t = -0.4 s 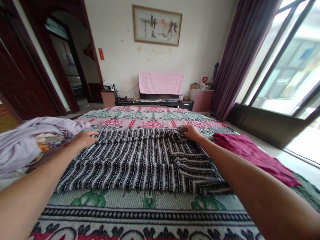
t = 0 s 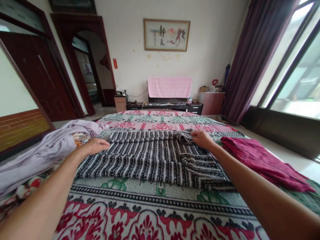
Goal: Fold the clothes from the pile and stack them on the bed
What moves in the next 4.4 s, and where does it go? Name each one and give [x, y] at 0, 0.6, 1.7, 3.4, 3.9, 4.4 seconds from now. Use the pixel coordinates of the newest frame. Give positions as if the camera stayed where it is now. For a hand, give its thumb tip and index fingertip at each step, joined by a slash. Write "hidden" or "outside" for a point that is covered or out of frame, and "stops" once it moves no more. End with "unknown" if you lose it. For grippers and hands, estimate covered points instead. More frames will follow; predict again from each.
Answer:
right hand: [193, 138]/[190, 136] [197, 159]/[194, 159] [202, 157]/[198, 157] [209, 171]/[202, 175] [202, 161]/[198, 158] [193, 158]/[184, 147]

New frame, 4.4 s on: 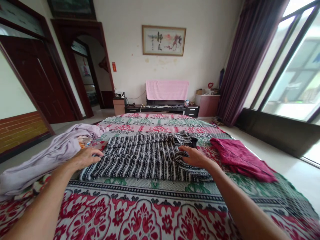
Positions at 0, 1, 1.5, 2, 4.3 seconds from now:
black-and-white striped knit sweater: [148, 157] [149, 157] [151, 159] [154, 142] [153, 147]
left hand: [101, 158]/[103, 155] [113, 141]/[108, 146] [114, 144]/[112, 143] [123, 126]/[117, 124] [107, 151]/[107, 150]
right hand: [184, 158]/[178, 148] [186, 134]/[186, 133] [186, 138]/[187, 138] [188, 126]/[190, 125] [185, 149]/[181, 146]

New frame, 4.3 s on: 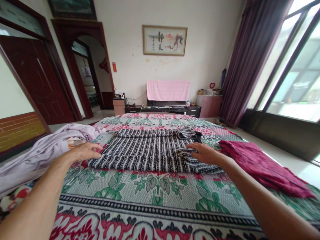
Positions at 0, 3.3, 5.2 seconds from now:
left hand: [100, 155]/[101, 154] [106, 148]/[108, 145] [130, 139]/[129, 137]
right hand: [191, 153]/[186, 149] [204, 143]/[204, 147] [183, 135]/[183, 134]

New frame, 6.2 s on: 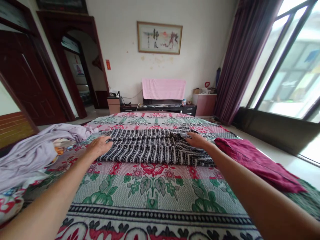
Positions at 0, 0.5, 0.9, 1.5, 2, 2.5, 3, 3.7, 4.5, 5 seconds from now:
left hand: [111, 142]/[109, 139] [102, 148]/[96, 150] [101, 148]/[96, 153] [99, 151]/[96, 155] [100, 150]/[96, 156] [100, 150]/[95, 156] [99, 149]/[96, 156] [98, 151]/[95, 156] stops
right hand: [186, 139]/[185, 136] [182, 147]/[180, 144] [182, 147]/[180, 143] [183, 147]/[181, 139] [182, 147]/[178, 142] [182, 147]/[178, 142] [179, 141]/[175, 136] [119, 140]/[113, 136] [104, 140]/[105, 139] unknown

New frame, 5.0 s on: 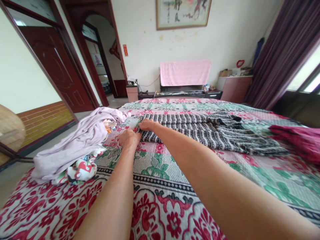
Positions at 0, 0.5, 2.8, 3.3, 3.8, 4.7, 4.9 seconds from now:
black-and-white striped knit sweater: [196, 131] [200, 131] [195, 133] [199, 140] [202, 139] [200, 138] [206, 139]
left hand: [139, 134]/[134, 135] [143, 131]/[141, 129] [137, 135]/[140, 139] [141, 136]/[136, 143] [140, 141]/[131, 142] [139, 144]/[134, 144] [147, 137]/[144, 136]

